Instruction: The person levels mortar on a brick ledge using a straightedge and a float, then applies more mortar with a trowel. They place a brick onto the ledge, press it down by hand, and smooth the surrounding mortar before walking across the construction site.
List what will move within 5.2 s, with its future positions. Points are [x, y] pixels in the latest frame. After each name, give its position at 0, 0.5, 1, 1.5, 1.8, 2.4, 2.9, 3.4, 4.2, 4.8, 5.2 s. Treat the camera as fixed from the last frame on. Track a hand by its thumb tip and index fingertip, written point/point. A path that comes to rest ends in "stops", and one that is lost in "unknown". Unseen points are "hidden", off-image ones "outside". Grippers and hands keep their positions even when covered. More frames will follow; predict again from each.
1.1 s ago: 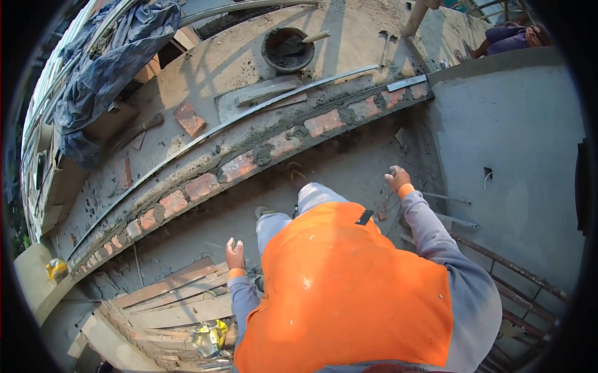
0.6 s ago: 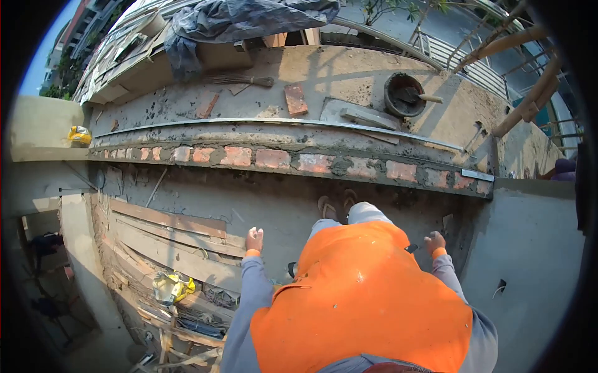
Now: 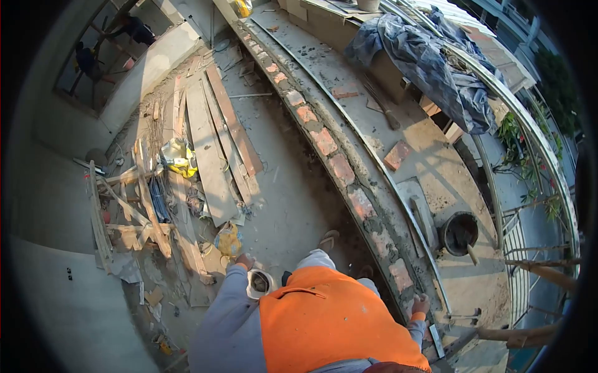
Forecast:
left hand: [258, 257]/[250, 254] [302, 256]/[299, 247] [299, 252]/[298, 243] [248, 287]/[245, 285] [274, 299]/[269, 294] [299, 350]/[295, 352] [282, 347]/[279, 346] [324, 363]/[323, 366] [276, 318]/[271, 317] [281, 323]/[278, 322] [250, 283]/[249, 285]
right hand: [415, 297]/[421, 295] [400, 342]/[402, 343] [368, 342]/[373, 343] [403, 301]/[406, 300] [411, 289]/[415, 284] [401, 254]/[402, 252] [375, 246]/[376, 242] [371, 246]/[372, 242] [413, 276]/[414, 275] [406, 258]/[407, 254] [390, 240]/[392, 239]

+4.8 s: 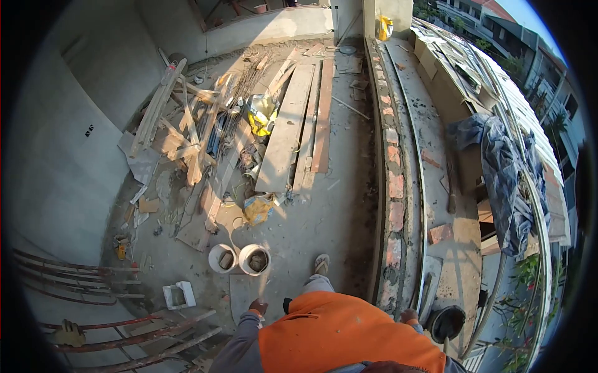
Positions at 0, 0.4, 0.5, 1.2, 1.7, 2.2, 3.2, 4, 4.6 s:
left hand: [269, 306]/[265, 303] [268, 255]/[264, 255] [269, 238]/[265, 238] [286, 197]/[281, 201] [302, 157]/[298, 161] [295, 111]/[291, 114] [313, 79]/[310, 84] [312, 61]/[310, 64] [314, 44]/[313, 46]
right hand: [400, 316]/[402, 314] [401, 293]/[402, 294] [399, 278]/[402, 279] [408, 219]/[410, 220] [396, 141]/[398, 142] [388, 110]/[391, 113] [380, 72]/[382, 73] [372, 70]/[373, 72] [369, 41]/[371, 43]

